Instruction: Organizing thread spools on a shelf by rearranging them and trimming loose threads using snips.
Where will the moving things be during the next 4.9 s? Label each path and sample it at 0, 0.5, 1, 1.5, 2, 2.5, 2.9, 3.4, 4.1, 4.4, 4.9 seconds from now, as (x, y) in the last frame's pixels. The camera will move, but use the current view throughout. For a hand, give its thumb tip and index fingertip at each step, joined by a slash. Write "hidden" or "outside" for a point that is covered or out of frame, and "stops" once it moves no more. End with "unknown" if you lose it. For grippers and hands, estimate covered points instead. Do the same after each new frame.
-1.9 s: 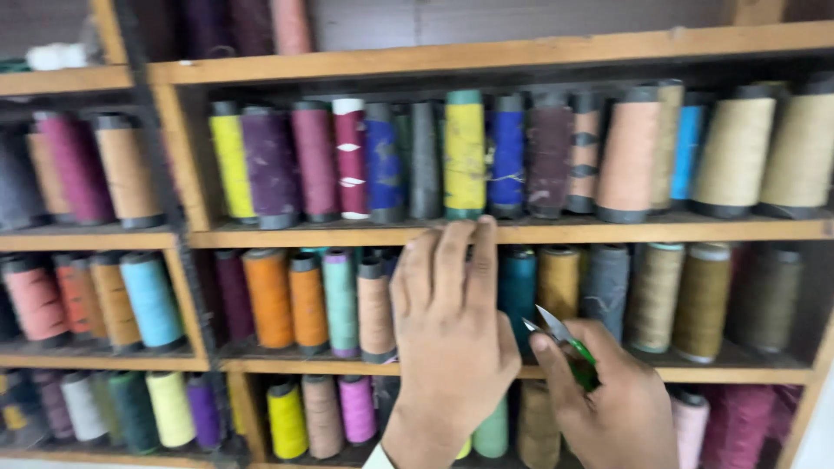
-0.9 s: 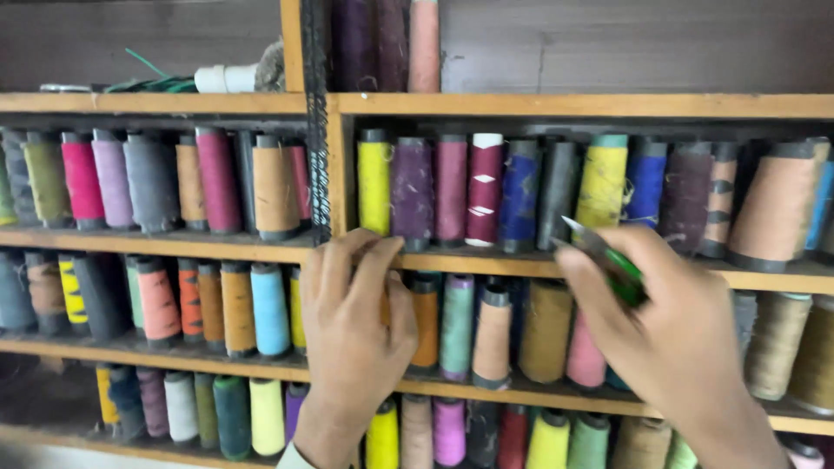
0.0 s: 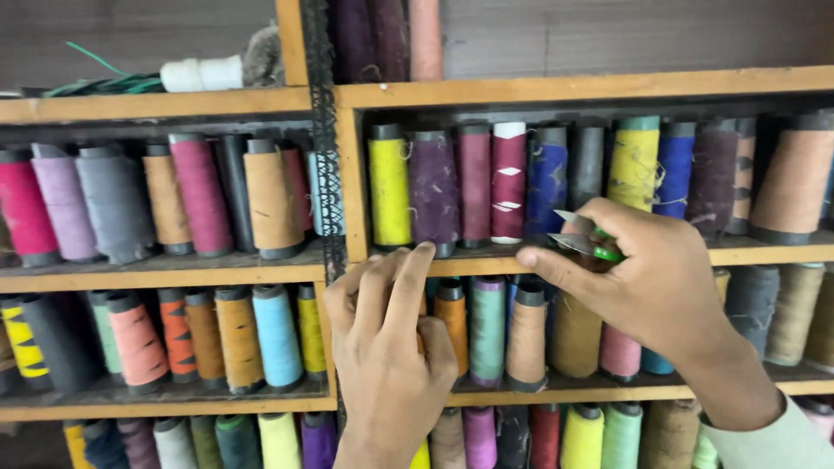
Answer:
green thread snips: (589, 241) (596, 246) (409, 267) (336, 320) (323, 299) (325, 339) (295, 295) (273, 275) (264, 303) (252, 273) (154, 258)
left hand: (407, 318)/(426, 250) (293, 384)/(284, 360) (273, 290)/(241, 265) (186, 287)/(207, 281) (219, 292)/(231, 271) (187, 296)/(219, 282) (178, 289)/(195, 282) (179, 296)/(191, 294) (100, 266)/(92, 270) (88, 287)/(77, 291) outside
right hand: (525, 260)/(577, 252) (562, 261)/(571, 249) (366, 283)/(402, 260) (297, 328)/(360, 324) (294, 295)/(351, 331) (300, 347)/(360, 370) (259, 305)/(321, 306) (250, 286)/(291, 300) (217, 317)/(281, 330) (216, 272)/(266, 317) (160, 256)/(157, 250)

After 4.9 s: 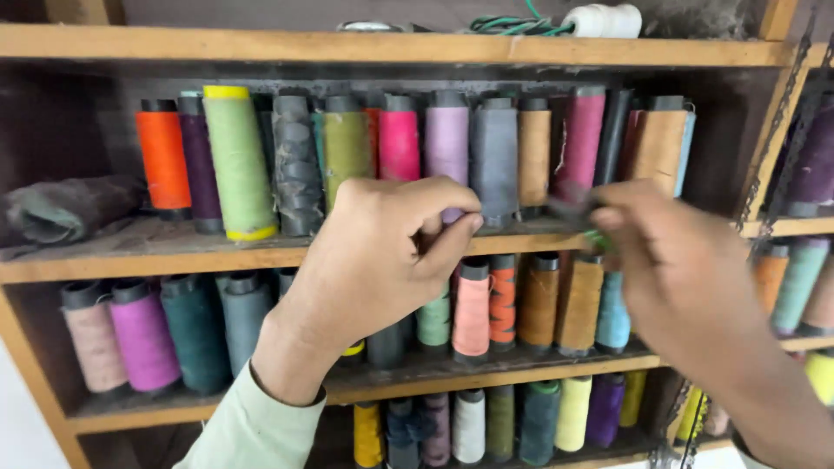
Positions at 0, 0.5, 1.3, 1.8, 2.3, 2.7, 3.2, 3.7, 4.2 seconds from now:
green thread snips: (586, 224) (508, 213) (497, 194) (480, 220) (412, 256) (413, 243) (409, 296) (316, 310) (376, 243)
left hand: (461, 214)/(454, 238) (410, 212)/(408, 229) (414, 197)/(422, 186) (419, 184)/(394, 222) (283, 225)/(269, 234) (291, 243)/(282, 257) (289, 246)/(280, 259) (284, 258)/(272, 274) (143, 203)/(120, 227)
right hand: (613, 221)/(591, 216) (546, 225)/(516, 210) (479, 204)/(512, 196) (464, 239)/(489, 228) (379, 266)/(407, 260) (383, 248)/(413, 253) (381, 305)/(402, 292) (309, 326)/(324, 320) (333, 248)/(364, 234)

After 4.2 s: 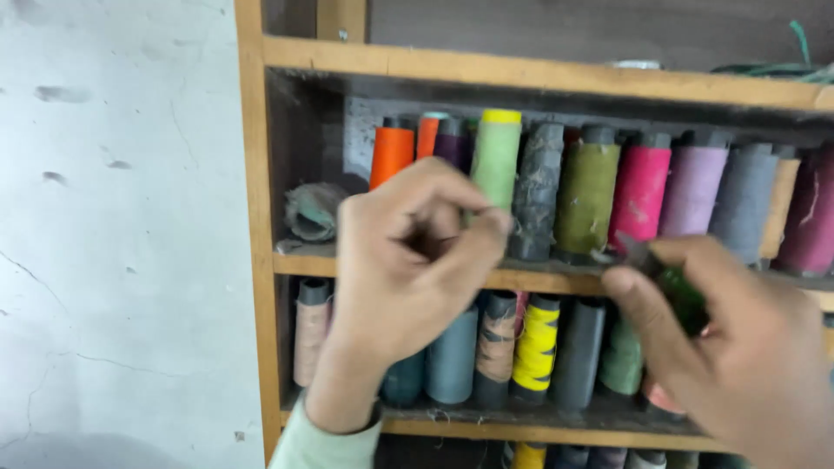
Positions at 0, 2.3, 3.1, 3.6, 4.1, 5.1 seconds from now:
green thread snips: (665, 280) outside outside outside outside outside
left hand: (491, 217)/(485, 238) outside outside outside outside outside
right hand: (613, 280)/(630, 269) outside outside outside outside outside

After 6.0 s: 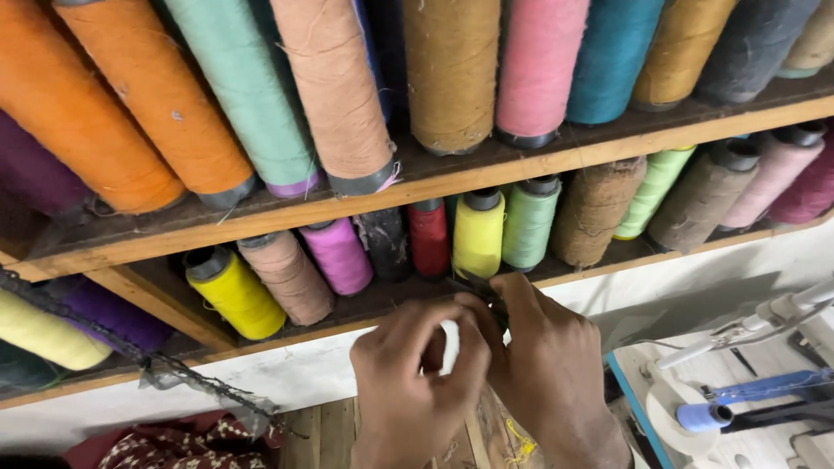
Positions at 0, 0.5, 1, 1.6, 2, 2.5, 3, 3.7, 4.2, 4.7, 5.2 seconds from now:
green thread snips: (490, 300) (570, 320) (648, 295) (624, 295) (614, 302) (520, 354) (510, 348) (538, 328) (599, 318) (628, 297) (647, 216)
left hand: (468, 322)/(472, 325) (509, 320)/(507, 328) (611, 236)/(591, 234) (582, 253)/(587, 258) (524, 307)/(529, 319) (411, 331)/(414, 339) (368, 353)/(356, 379) (490, 305)/(466, 285) (459, 356)/(468, 368) (516, 339)/(517, 293) (595, 186)/(606, 158)
right hand: (472, 302)/(498, 300) (540, 314)/(557, 307) (618, 290)/(629, 297) (598, 291)/(611, 277) (592, 296)/(606, 302) (493, 348)/(510, 345) (481, 346)/(498, 345) (512, 324)/(531, 320) (562, 313)/(575, 305) (605, 284)/(598, 291) (606, 223)/(637, 188)

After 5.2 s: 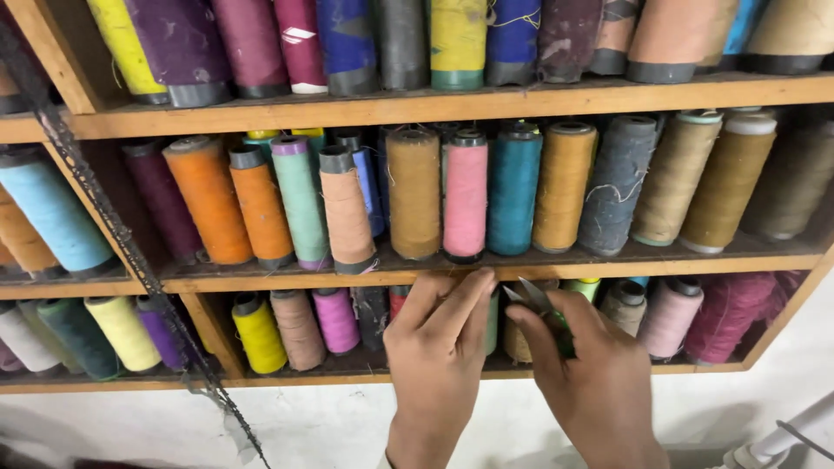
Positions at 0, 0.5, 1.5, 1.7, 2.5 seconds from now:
green thread snips: (547, 317) (523, 329) outside outside outside
left hand: (486, 284)/(489, 268) (466, 313)/(470, 304) outside outside outside
right hand: (518, 317)/(543, 296) (501, 318)/(513, 320) outside outside outside

